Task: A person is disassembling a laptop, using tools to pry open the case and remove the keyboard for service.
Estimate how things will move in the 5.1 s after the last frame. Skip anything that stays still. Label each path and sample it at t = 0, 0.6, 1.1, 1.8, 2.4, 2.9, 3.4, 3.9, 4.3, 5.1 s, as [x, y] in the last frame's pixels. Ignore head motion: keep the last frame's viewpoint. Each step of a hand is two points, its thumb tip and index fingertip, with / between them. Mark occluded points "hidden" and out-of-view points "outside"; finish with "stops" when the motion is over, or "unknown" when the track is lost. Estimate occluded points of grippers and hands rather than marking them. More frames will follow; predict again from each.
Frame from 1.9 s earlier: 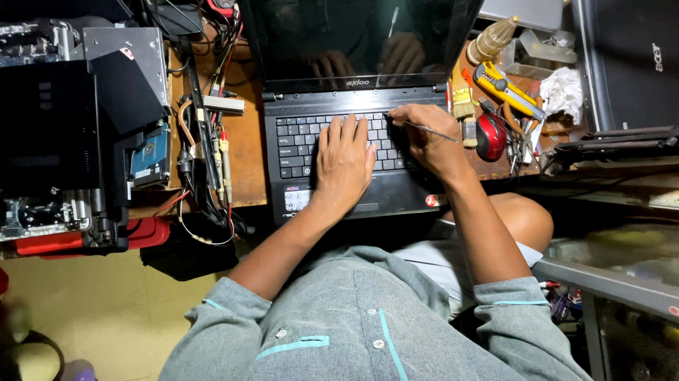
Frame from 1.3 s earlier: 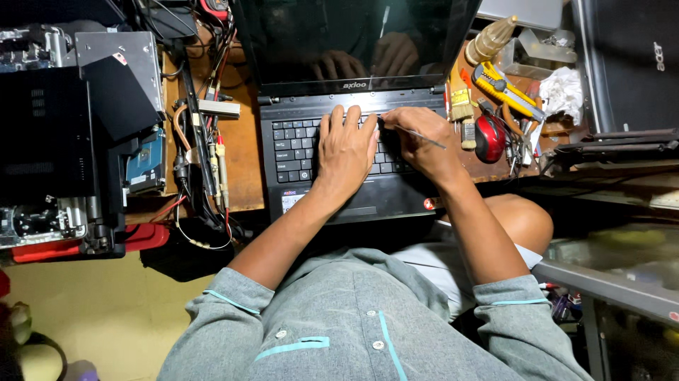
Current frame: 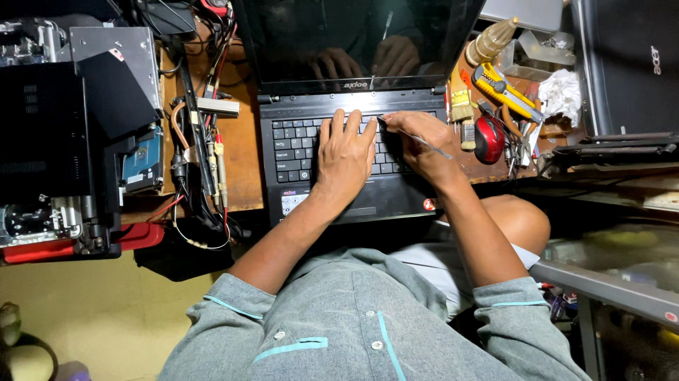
thin metal pry tool: [416, 139] [411, 145] [411, 145] [411, 147] [410, 138] [418, 98] [422, 84] [472, 92] [493, 116] [465, 137]
left hand: [371, 138]/[374, 124] [372, 139]/[373, 124] [372, 137]/[373, 123] [372, 137]/[374, 124] [375, 124]/[362, 119] [377, 129]/[367, 121] [376, 126]/[372, 120] [377, 129]/[375, 122] [409, 141]/[410, 122] [424, 144]/[422, 117]
right hand: [397, 124]/[386, 128] [396, 124]/[383, 133] [396, 123]/[383, 132] [397, 123]/[383, 132] [402, 121]/[385, 130] [392, 110]/[390, 110] [386, 105]/[386, 105] [428, 93]/[424, 92] [464, 104]/[455, 105] [439, 122]/[436, 121]

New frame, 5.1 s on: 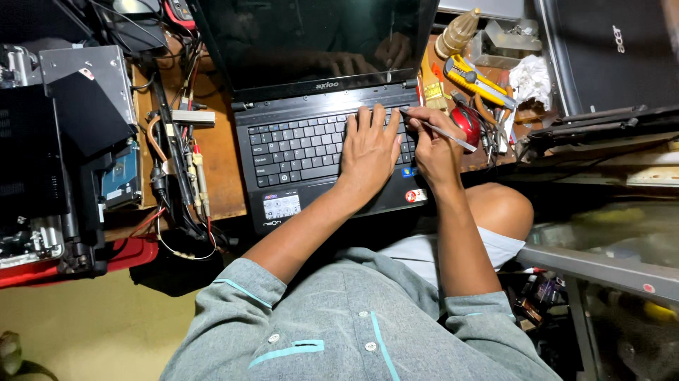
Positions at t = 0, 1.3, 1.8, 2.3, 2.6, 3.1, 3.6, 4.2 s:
thin metal pry tool: [437, 129] [390, 122] [382, 138] [374, 142] [368, 129] [372, 121] [366, 140] [358, 132]
left hand: [399, 139]/[395, 113] [340, 135]/[336, 121] [340, 137]/[341, 124] [340, 139]/[341, 123] [339, 141]/[340, 125] [335, 138]/[329, 122] [335, 137]/[330, 123] [318, 141]/[310, 125]
right hand: [411, 116]/[407, 115] [364, 118]/[360, 115] [362, 123]/[352, 127] [365, 123]/[347, 127] [365, 121]/[348, 120] [351, 117]/[343, 117] [350, 123]/[337, 128] [333, 124]/[326, 124]

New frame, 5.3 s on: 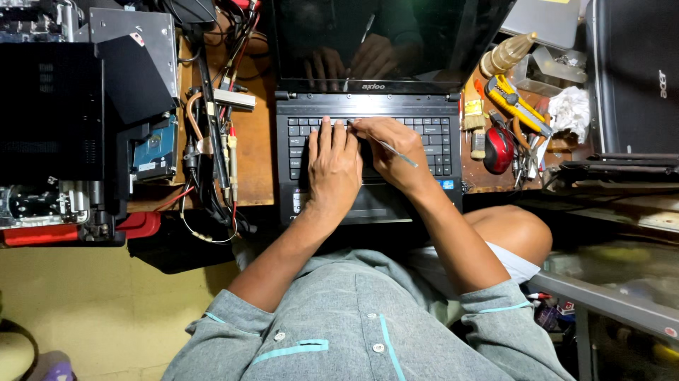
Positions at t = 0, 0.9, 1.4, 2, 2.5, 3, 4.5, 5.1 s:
thin metal pry tool: [383, 145] [379, 149] [377, 152] [377, 116] [396, 94] [397, 89] [421, 155] [426, 154]
left hand: [356, 149]/[351, 132] [355, 154]/[351, 139] [355, 155]/[351, 138] [356, 150]/[349, 129] [350, 133]/[340, 121] [360, 128]/[344, 120] [357, 114]/[344, 122] [358, 115]/[346, 122]
right hand: [365, 129]/[354, 130] [365, 131]/[347, 131] [364, 130]/[347, 130] [372, 119]/[354, 119] [360, 109]/[355, 113] [362, 102]/[357, 106] [398, 136]/[390, 134] [404, 135]/[398, 132]

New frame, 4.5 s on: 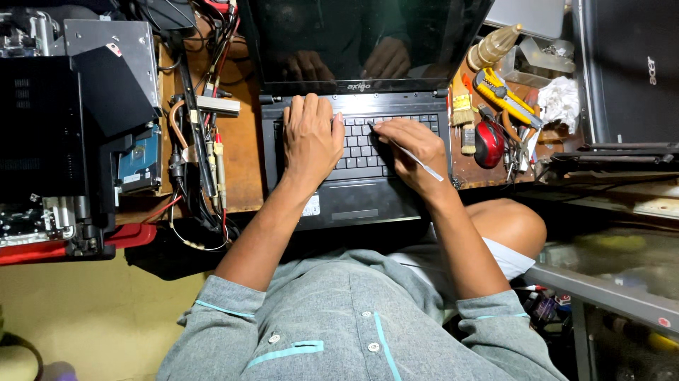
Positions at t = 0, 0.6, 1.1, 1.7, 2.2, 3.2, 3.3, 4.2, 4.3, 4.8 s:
thin metal pry tool: [406, 152] [411, 152] [412, 151] [404, 155] [463, 128] [450, 148] [447, 151] [452, 151] stops
left hand: [341, 114]/[327, 123] [341, 115]/[329, 123] [341, 114]/[328, 122] [340, 114]/[329, 123] [342, 114]/[329, 123] [389, 119]/[376, 115] [388, 117]/[376, 116] stops
right hand: [382, 134]/[374, 133] [389, 133]/[383, 130] [390, 132]/[383, 128] [393, 131]/[382, 126] [431, 108]/[425, 102] [427, 128]/[422, 124] [427, 129]/[419, 126] [435, 128]/[428, 126] stops

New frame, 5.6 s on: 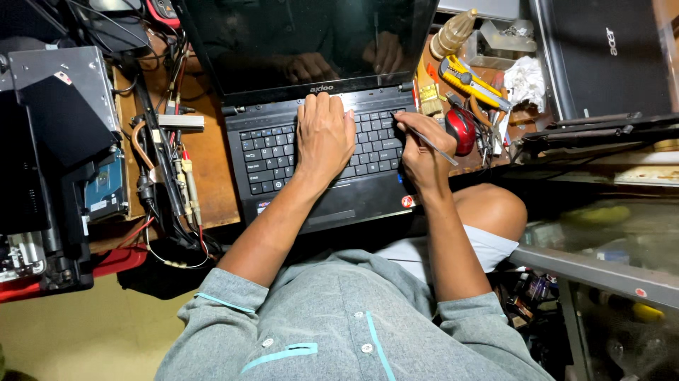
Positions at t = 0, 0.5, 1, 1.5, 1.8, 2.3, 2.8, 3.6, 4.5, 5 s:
thin metal pry tool: [424, 139] [418, 145] [424, 137] [438, 130] [436, 132] [435, 133] [430, 134] [443, 130] [349, 142] [269, 153]
left hand: [351, 112]/[339, 118] [351, 112]/[340, 117] [353, 112]/[340, 118] [353, 110]/[340, 117] [352, 111]/[340, 118] [353, 112]/[339, 116] [353, 111]/[340, 116] [351, 115]/[338, 117] [339, 94]/[333, 97] [300, 136]/[302, 136]
right hand: [402, 120]/[394, 119] [401, 123]/[389, 120] [401, 120]/[391, 120] [411, 114]/[405, 114] [409, 116]/[403, 117] [410, 118]/[403, 117] [411, 117]/[399, 118] [418, 107]/[412, 105] [303, 114]/[294, 109] [245, 148]/[248, 142]

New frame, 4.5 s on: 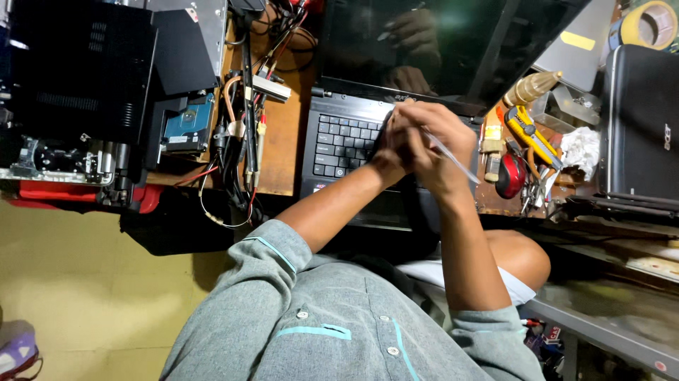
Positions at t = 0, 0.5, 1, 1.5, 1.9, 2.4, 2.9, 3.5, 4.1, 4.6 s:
thin metal pry tool: [443, 150] [360, 139] [349, 148] [341, 143] [354, 127] [344, 140] [341, 131] [337, 141] [339, 139] hidden
left hand: [428, 108]/[420, 108] [367, 135]/[368, 137] [444, 130]/[428, 131] [446, 127]/[430, 129] [446, 128]/[429, 130] [445, 128]/[429, 130] [444, 129]/[429, 130] [434, 126]/[417, 126] [432, 126]/[416, 127] [426, 123]/[409, 124]
right hand: [409, 113]/[404, 106] [340, 128]/[343, 123] [331, 149]/[340, 141] [333, 134]/[334, 138] [336, 133]/[337, 132] [332, 134]/[333, 135] [333, 131]/[334, 133] [333, 140]/[331, 134] [339, 147]/[339, 134] [337, 135]/[347, 123]

